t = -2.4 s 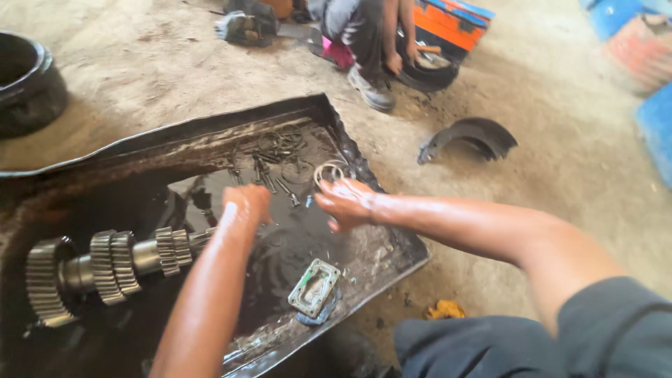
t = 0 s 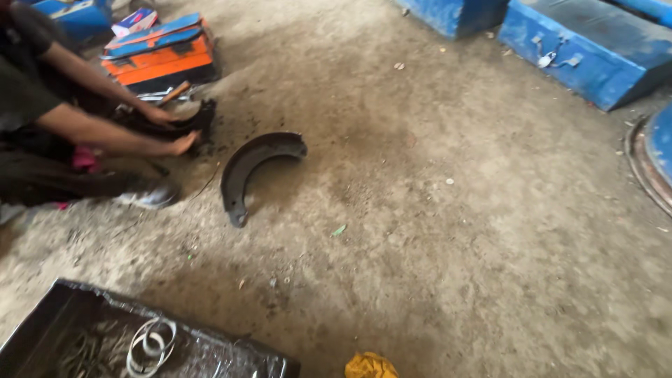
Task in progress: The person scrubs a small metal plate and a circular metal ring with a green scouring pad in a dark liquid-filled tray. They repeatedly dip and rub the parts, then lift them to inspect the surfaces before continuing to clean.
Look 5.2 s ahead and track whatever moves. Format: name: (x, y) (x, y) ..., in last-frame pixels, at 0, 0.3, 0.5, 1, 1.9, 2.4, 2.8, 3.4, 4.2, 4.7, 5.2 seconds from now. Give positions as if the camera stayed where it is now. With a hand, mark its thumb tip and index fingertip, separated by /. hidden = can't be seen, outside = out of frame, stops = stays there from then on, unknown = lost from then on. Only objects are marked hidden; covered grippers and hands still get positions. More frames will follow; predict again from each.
right hand: (295, 233)/(311, 215) (263, 282)/(278, 256) (207, 355)/(222, 319) outside outside outside outside outside outside outside outside

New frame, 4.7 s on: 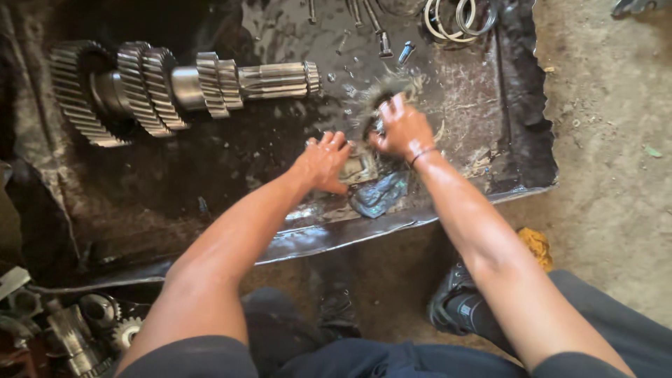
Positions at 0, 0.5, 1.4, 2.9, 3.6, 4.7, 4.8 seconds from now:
rectangular metal cover plate: (355, 165) (372, 160) (368, 159) (369, 163) stops
thin metal ring: (384, 126) (416, 145) (396, 160) (399, 159) (396, 156) (397, 157) (387, 153)
left hand: (345, 192)/(350, 147) (350, 179)/(381, 139) (377, 181)/(342, 126) (383, 178)/(343, 129) (381, 180)/(344, 129) stops
right hand: (387, 132)/(403, 116) (402, 149)/(417, 136) (379, 164)/(398, 148) (386, 160)/(401, 144) (382, 163)/(397, 143) stops

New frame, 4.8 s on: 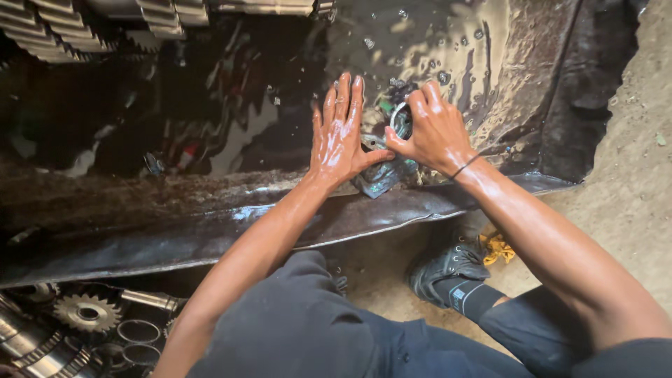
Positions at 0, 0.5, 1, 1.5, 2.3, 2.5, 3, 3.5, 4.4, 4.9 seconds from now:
rectangular metal cover plate: (374, 126) (383, 126) (383, 124) (377, 126) (378, 128) (379, 123) (385, 127) (407, 136) (405, 125) (407, 135)
thin metal ring: (407, 121) (432, 128) (430, 131) (411, 122) (420, 130) (421, 127) (430, 139) (432, 154) (428, 129) (430, 139)
left hand: (393, 161)/(355, 81) (391, 163)/(356, 81) (393, 163)/(358, 80) (394, 163)/(359, 80) (392, 163)/(357, 81) (393, 161)/(358, 79) (392, 166)/(369, 78) (405, 182)/(413, 86) (405, 171)/(404, 83) (408, 167)/(401, 78)
right hand: (394, 133)/(419, 107) (412, 140)/(434, 116) (413, 137)/(434, 112) (399, 132)/(419, 109) (396, 136)/(421, 111) (395, 133)/(420, 106) (409, 147)/(435, 124) (414, 158)/(443, 139) (408, 145)/(439, 123) (409, 147)/(440, 119)

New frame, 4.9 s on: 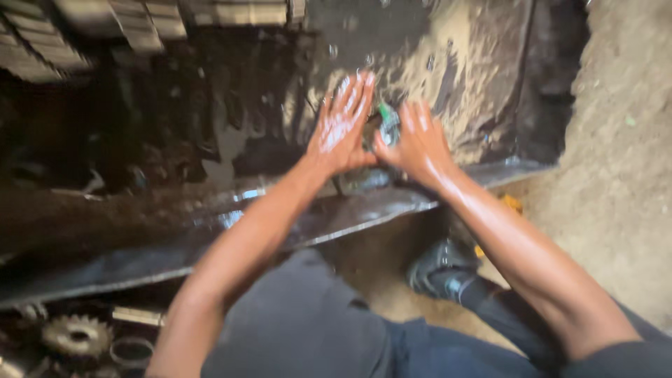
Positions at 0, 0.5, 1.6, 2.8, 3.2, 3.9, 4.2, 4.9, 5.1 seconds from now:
thin metal ring: (396, 130) (400, 139) (392, 135) (393, 138) (384, 116) (392, 125) (383, 111) (380, 113) (384, 122)
left hand: (380, 159)/(361, 75) (377, 158)/(362, 72) (370, 160)/(359, 65) stops
right hand: (378, 140)/(403, 111) (373, 135)/(400, 110) (369, 131)/(394, 102) (367, 125)/(393, 98) (368, 125)/(394, 102) (379, 135)/(402, 114) (372, 130)/(397, 104) (366, 126)/(392, 100) (367, 130)/(391, 105)

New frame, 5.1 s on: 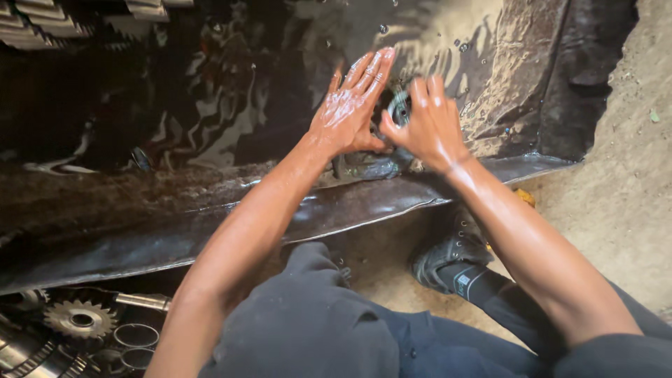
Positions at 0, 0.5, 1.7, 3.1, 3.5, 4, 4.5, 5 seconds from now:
thin metal ring: (404, 111) (411, 124) (413, 123) (414, 99) (410, 102) (415, 108) (407, 118) (433, 108)
right hand: (386, 119)/(414, 94) (387, 122)/(415, 96) (389, 113)/(417, 85) (402, 118)/(421, 85) (400, 120)/(420, 86) (398, 122)/(418, 88) (391, 131)/(412, 98) (416, 112)/(445, 81)

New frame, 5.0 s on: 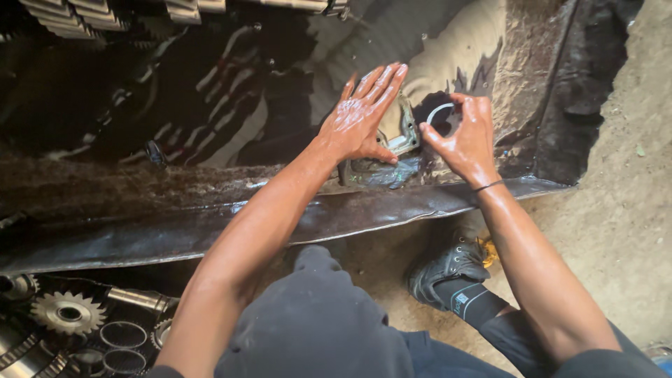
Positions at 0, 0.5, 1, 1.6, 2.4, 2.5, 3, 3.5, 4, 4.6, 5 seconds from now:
rectangular metal cover plate: (396, 127) (405, 119) (404, 121) (404, 114) (378, 77) (375, 73) (354, 87) (345, 81) (342, 74) (343, 68) (349, 68)
thin metal ring: (444, 122) (476, 80) (494, 101) (524, 112) stops
blue-green scouring cloth: (384, 172) (384, 172) (384, 172) (384, 172) (384, 172) (375, 157) (458, 19) (405, 41) (385, 65) (354, 92) (461, 19)
left hand: (392, 168)/(401, 67) (390, 103)/(374, 60) (411, 99)/(393, 79) (396, 86)/(387, 70) (367, 57)/(359, 27) (360, 54)/(354, 24) (337, 50)/(333, 38) (318, 39)/(322, 32) (317, 43)/(330, 48) (310, 36)/(323, 29) (317, 35)/(334, 26)
right hand: (427, 124)/(457, 96) (462, 74)/(489, 59) (502, 82)/(511, 75) (424, 67)/(420, 49) (417, 150)/(431, 114) (379, 168)/(385, 130) (429, 55)/(445, 13) (415, 66)/(417, 22) (374, 90)/(371, 74) (359, 128)/(345, 106) (417, 60)/(436, 21)

